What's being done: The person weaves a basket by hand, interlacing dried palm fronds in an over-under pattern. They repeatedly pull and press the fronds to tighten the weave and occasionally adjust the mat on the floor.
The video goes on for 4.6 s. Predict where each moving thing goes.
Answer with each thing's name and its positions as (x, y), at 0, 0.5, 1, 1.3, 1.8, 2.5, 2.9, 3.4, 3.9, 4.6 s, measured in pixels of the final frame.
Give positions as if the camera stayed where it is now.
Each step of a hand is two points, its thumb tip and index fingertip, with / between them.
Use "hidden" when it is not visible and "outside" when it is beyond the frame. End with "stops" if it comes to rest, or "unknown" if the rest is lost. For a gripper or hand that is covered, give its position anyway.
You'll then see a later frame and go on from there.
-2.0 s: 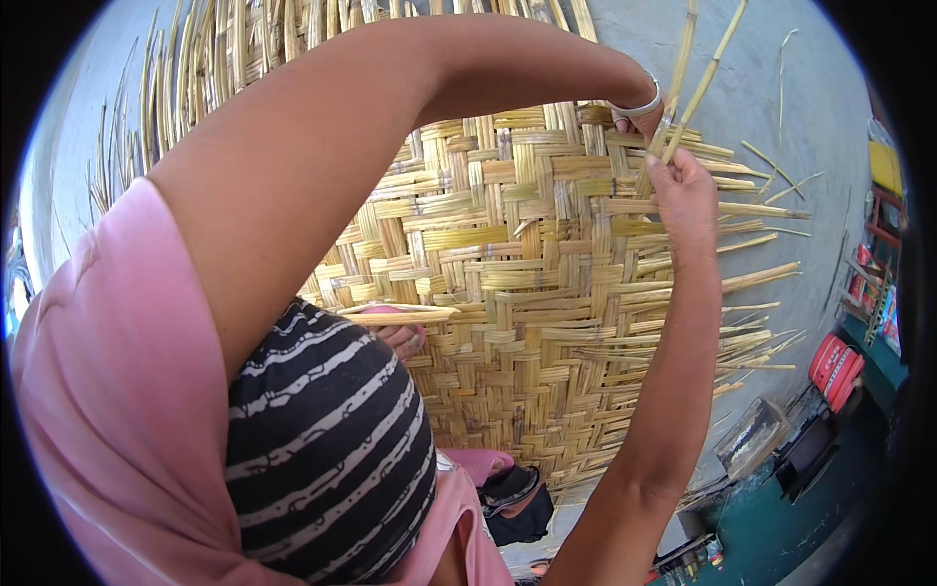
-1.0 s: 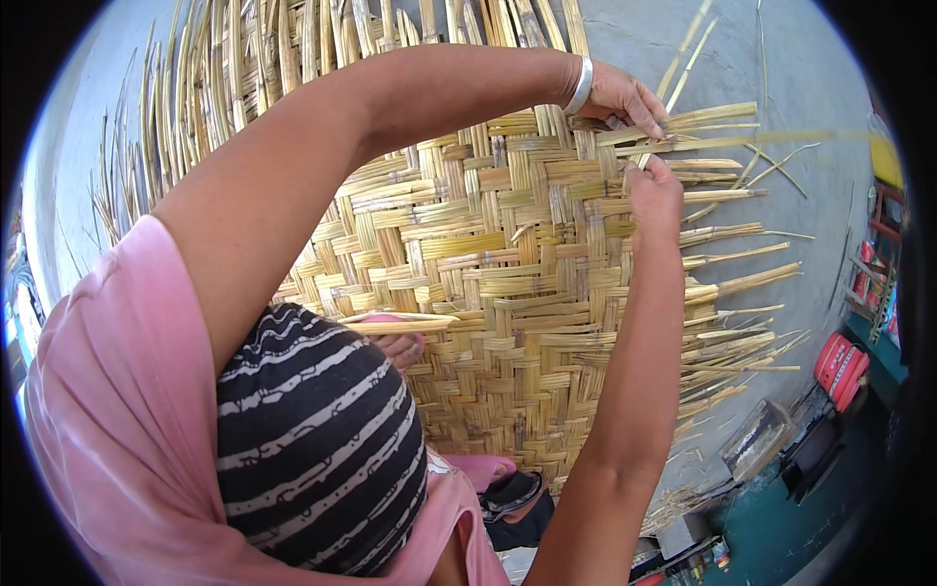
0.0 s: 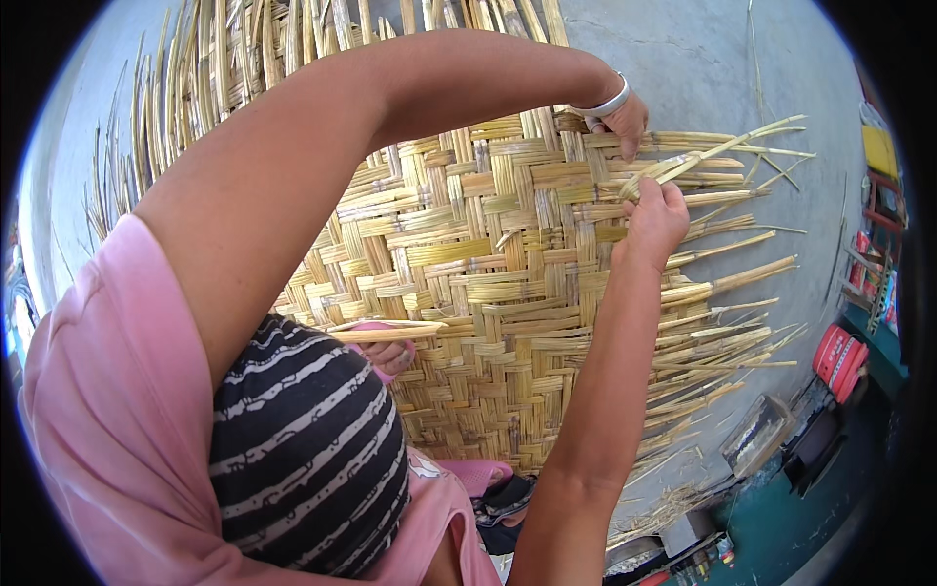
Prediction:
thin pale reed strip: (722, 146) (725, 144) (648, 83) (637, 78) (668, 168) (621, 78) (700, 134) (715, 140) (700, 163) (616, 50)
thin pale reed strip: (706, 151) (707, 120) (623, 65) (611, 53) (610, 59) (590, 45) stops
flat yellow-green reed strip: (691, 138) (700, 131) (686, 113) (672, 131) (666, 121) (663, 118) (674, 121) (666, 123) (662, 134) (662, 134)
left hand: (628, 165)/(628, 153) (632, 159)/(637, 154) (637, 137)/(635, 135) (624, 117)/(630, 113) (604, 115)/(616, 113) (609, 108)/(614, 104) (613, 113)/(613, 106) (613, 112)/(614, 104) (642, 162)/(646, 139) (608, 105)/(619, 95)
right hand: (645, 174)/(643, 174) (634, 167)/(633, 160) (629, 166)/(629, 158) (623, 161)/(628, 161) (641, 169)/(644, 169) (616, 162)/(622, 165) (633, 170)/(635, 176) (642, 176)/(643, 178) (639, 178)/(641, 178) (614, 175)/(623, 166)

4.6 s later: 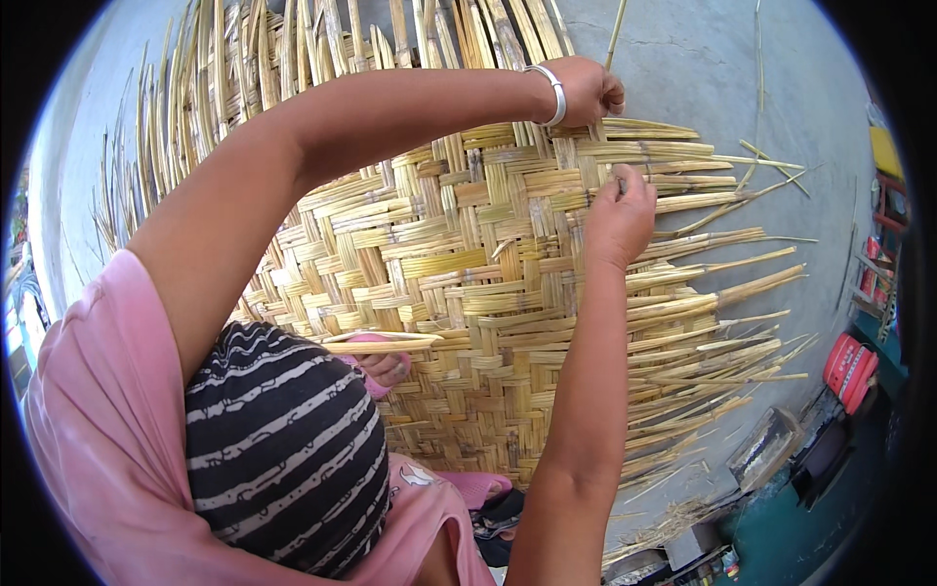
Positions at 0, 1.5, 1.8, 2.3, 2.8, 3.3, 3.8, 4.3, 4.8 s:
thin pale reed strip: (611, 56) (605, 103) stops
left hand: (604, 112)/(616, 101) (582, 173)/(590, 139) (570, 223)/(585, 179) (571, 233)/(589, 190) (573, 239)/(606, 197) (584, 263)/(625, 228) (580, 312)/(622, 289) (579, 344)/(616, 321) (566, 340)/(606, 313)
right hand: (612, 183)/(620, 175) (574, 286)/(613, 270) (565, 285)/(612, 271) (559, 293)/(606, 280) (550, 326)/(595, 316) (568, 327)/(610, 325) (577, 417)/(608, 429) (569, 416)/(605, 425) (557, 411)/(592, 420)

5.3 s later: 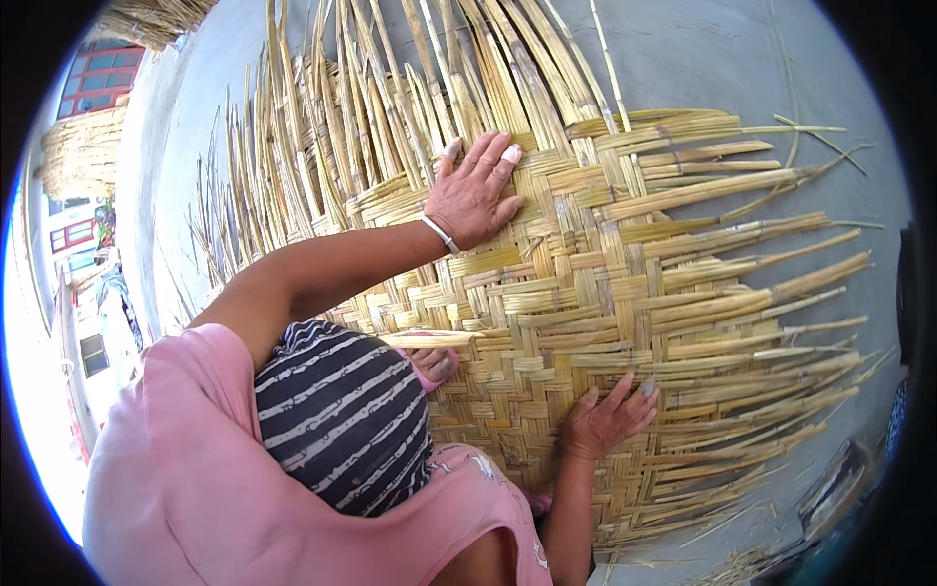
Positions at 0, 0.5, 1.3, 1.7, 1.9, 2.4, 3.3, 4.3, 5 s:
left hand: (520, 200)/(514, 149) (556, 204)/(518, 146) (540, 197)/(512, 146) (545, 191)/(516, 141) (550, 190)/(516, 140) (559, 185)/(528, 138) (258, 581)/(256, 571) (252, 548)/(247, 536) (274, 556)/(266, 540)
right hand: (599, 391)/(635, 376) (592, 392)/(626, 377) (585, 390)/(616, 376) (591, 388)/(625, 372) (596, 385)/(628, 368) (483, 577)/(498, 554) outside outside outside

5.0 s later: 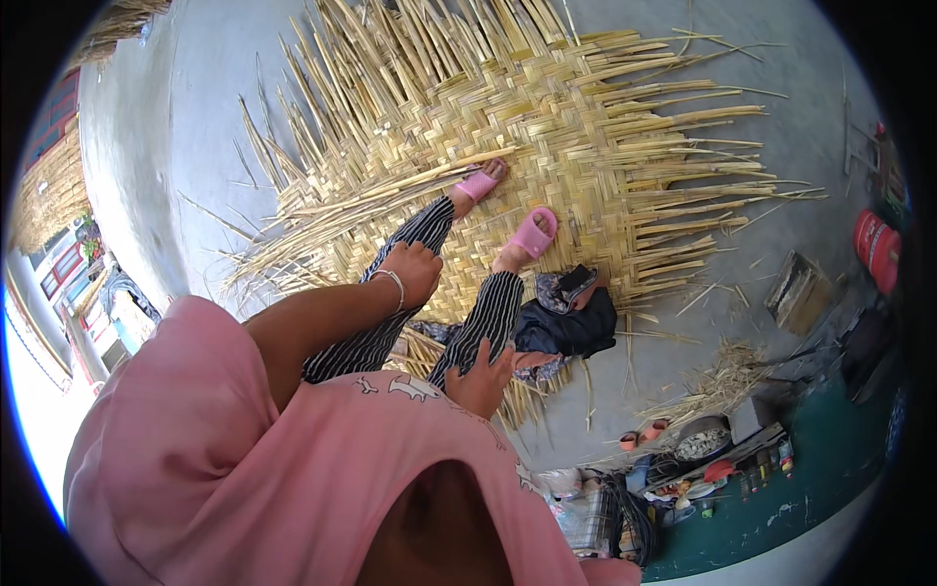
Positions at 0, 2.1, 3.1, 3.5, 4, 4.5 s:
left hand: (436, 279)/(428, 272) (357, 448)/(360, 431) (351, 444)/(356, 434) (341, 449)/(347, 447) (271, 389)/(281, 387) (233, 333)/(247, 332)
right hand: (461, 370)/(489, 340) (587, 414)/(594, 403) (398, 350)/(427, 323) (369, 315)/(398, 299) (328, 179)/(359, 168) (196, 34)/(218, 18)

